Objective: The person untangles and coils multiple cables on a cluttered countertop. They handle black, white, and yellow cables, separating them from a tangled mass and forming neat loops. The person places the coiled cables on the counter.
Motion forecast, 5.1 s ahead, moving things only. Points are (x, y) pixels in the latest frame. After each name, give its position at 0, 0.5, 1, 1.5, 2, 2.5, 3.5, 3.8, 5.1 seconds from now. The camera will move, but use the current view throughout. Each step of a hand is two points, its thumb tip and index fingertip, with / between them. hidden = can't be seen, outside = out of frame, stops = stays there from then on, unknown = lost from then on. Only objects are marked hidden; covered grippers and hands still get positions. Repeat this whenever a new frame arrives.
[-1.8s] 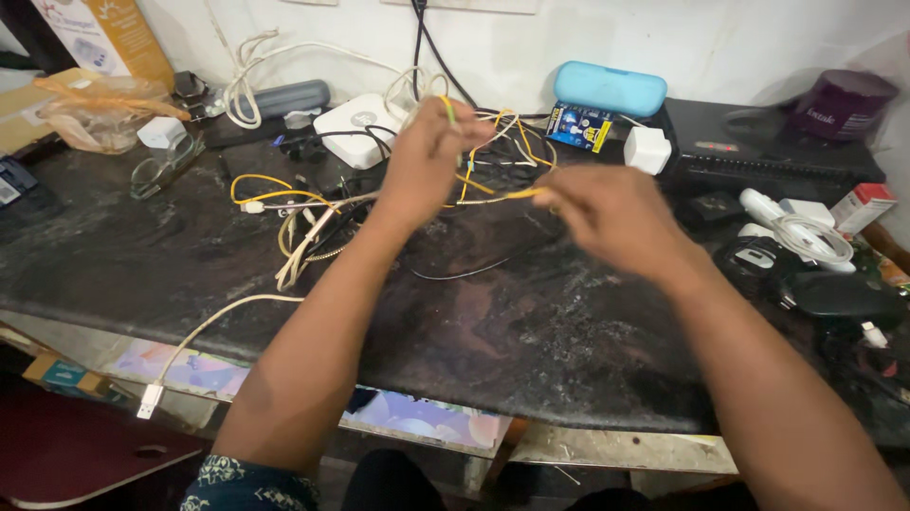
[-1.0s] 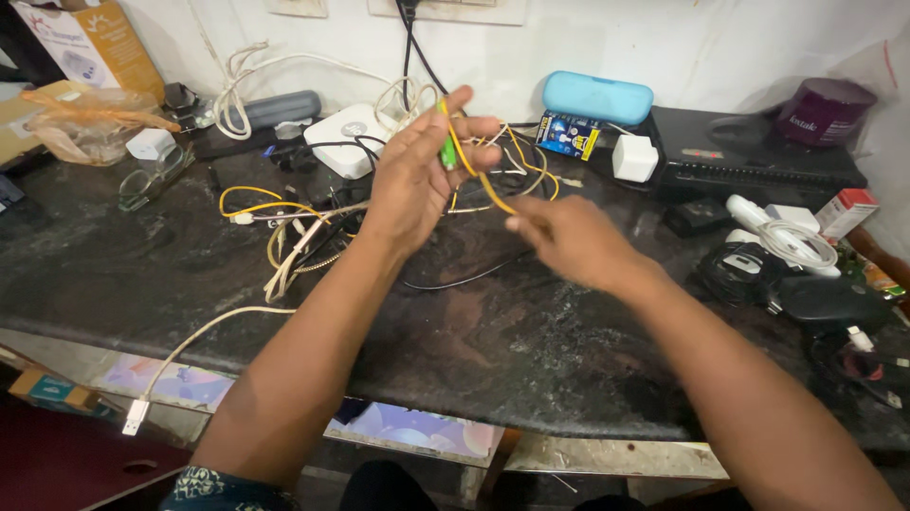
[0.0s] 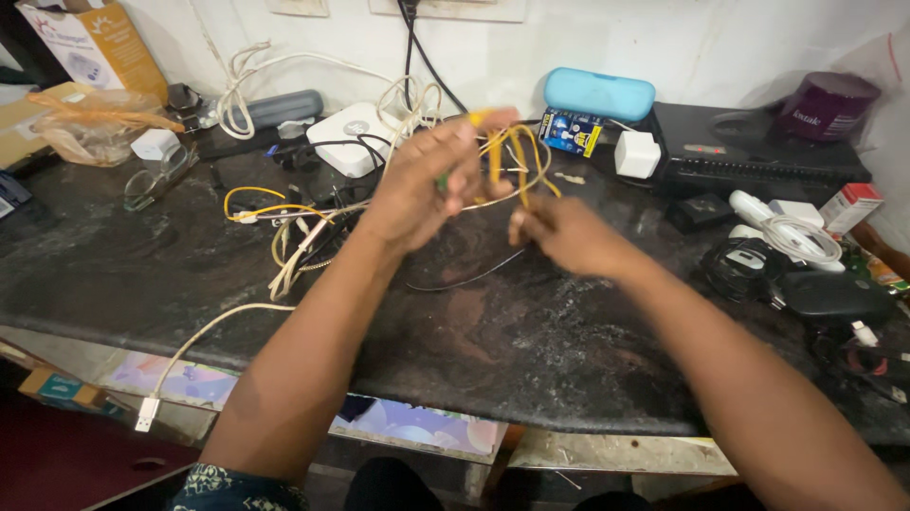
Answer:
yellow cable with green connectors: (498, 153) (434, 152) (502, 170) (502, 187) (504, 183) (506, 208) (534, 145) (575, 120) (506, 204)
tangled beige cables: (306, 244) (306, 244) (306, 244) (306, 244) (306, 244) (306, 244) (374, 261) (380, 255) (528, 275)
left hand: (469, 129)/(509, 121) (378, 86)/(362, 53) (506, 186)/(501, 206) (494, 197)/(476, 216) (498, 201)/(481, 223) (505, 243)/(482, 250) (416, 134)/(404, 146) (388, 128)/(378, 145) (468, 235)/(475, 212)
right hand: (516, 215)/(517, 227) (524, 222)/(502, 205) (554, 178)/(547, 164) (567, 210)/(555, 191) (570, 201)/(570, 199) (580, 202)/(577, 194) (791, 87)/(792, 95) (706, 118)/(819, 39) (534, 257)/(539, 247)

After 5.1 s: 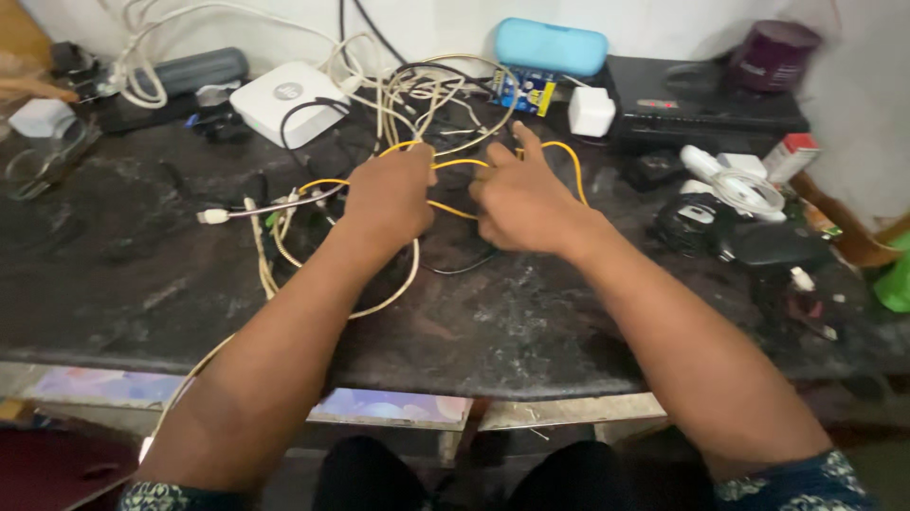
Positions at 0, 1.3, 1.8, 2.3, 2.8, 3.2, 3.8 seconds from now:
yellow cable with green connectors: (455, 168) (616, 159) (608, 151) (605, 162) (594, 131) (591, 131) (579, 139)
left hand: (417, 203)/(422, 178) (506, 187)/(505, 170) (462, 160)/(445, 144) (559, 128)/(535, 140) (577, 51)/(571, 62) (562, 38)/(551, 60) (318, 40)/(331, 39)
right hand: (487, 222)/(492, 210) (732, 130)/(735, 129) (769, 120)/(768, 135) (646, 133)/(645, 115) (630, 193)/(618, 174) (659, 178)/(662, 160) (782, 146)/(771, 135)

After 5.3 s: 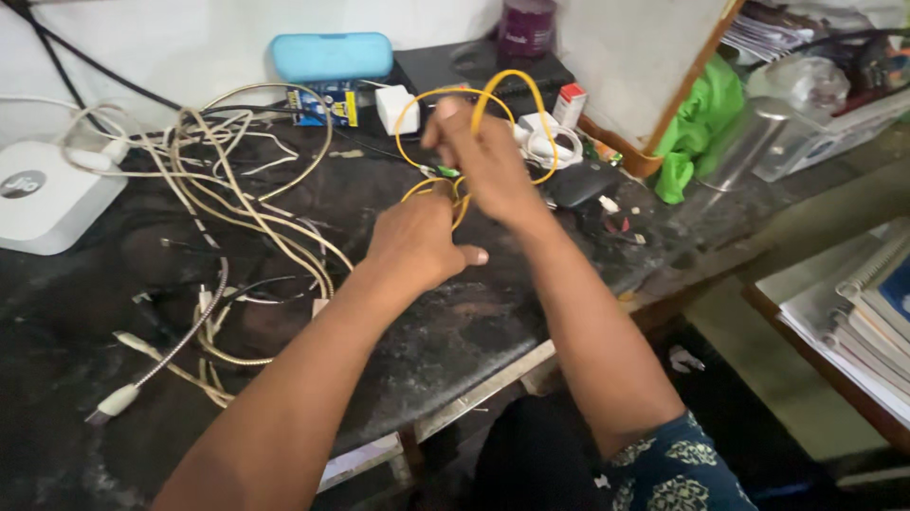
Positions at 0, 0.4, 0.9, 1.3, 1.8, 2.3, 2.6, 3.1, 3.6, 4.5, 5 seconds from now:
yellow cable with green connectors: (462, 156) (394, 124) (491, 150) (456, 146) (465, 152) (459, 157) (457, 158) (438, 148) (457, 149) (458, 154) (440, 150)
black oval case: (580, 185) (580, 185) (580, 185) (580, 185) (597, 202) (592, 206) (602, 201) (631, 196) (631, 196) (624, 201) (643, 197)
coiled black cable: (514, 189) (514, 189) (514, 189) (514, 189) (514, 189) (524, 205) (529, 211) (545, 208) (551, 197) (551, 197) (548, 207)
coiled white cable: (552, 145) (552, 145) (552, 145) (552, 145) (552, 145) (570, 155) (570, 155) (610, 156) stops
left hand: (476, 250)/(448, 210) (374, 141)/(371, 148) (519, 184)/(485, 194) (492, 177)/(481, 175) (502, 182)/(495, 175) (512, 196)/(479, 183) (507, 198)/(492, 179) (474, 155)/(458, 153) (493, 170)/(475, 165) (495, 172)/(477, 168) (477, 166)/(454, 178)
right hand: (449, 105)/(434, 147) (464, 258)/(467, 234) (592, 254)/(610, 242) (613, 219)/(650, 194) (549, 213)/(576, 173) (532, 225)/(544, 170) (533, 230)/(527, 171) (544, 227)/(521, 192) (659, 218)/(687, 193) (576, 180)/(589, 173) (512, 236)/(521, 203)

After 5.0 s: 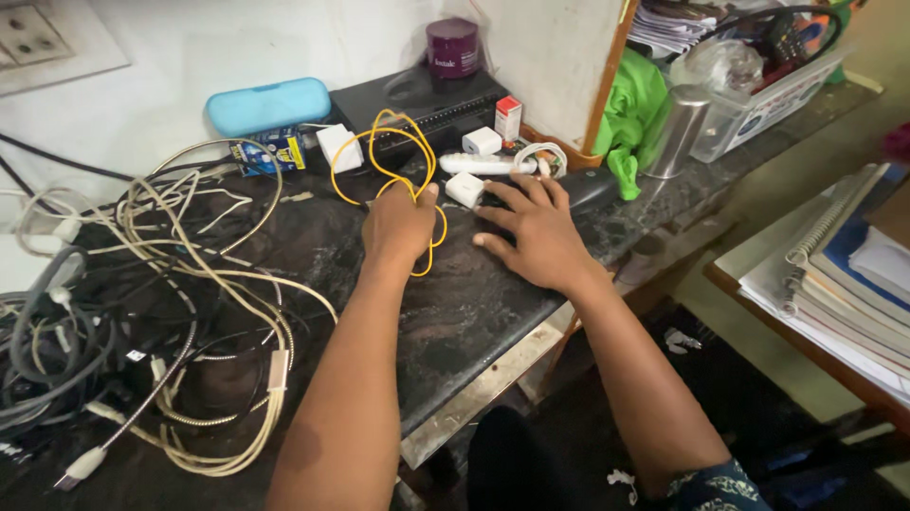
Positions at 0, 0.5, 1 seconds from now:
yellow cable with green connectors: (395, 177) (384, 176) (377, 177)
small white charger: (465, 189) (466, 187) (463, 128)
left hand: (432, 186)/(414, 201) (417, 181)/(400, 202) (412, 186)/(396, 204)
right hand: (476, 246)/(479, 213) (465, 215)/(477, 174) (462, 131)/(476, 110)

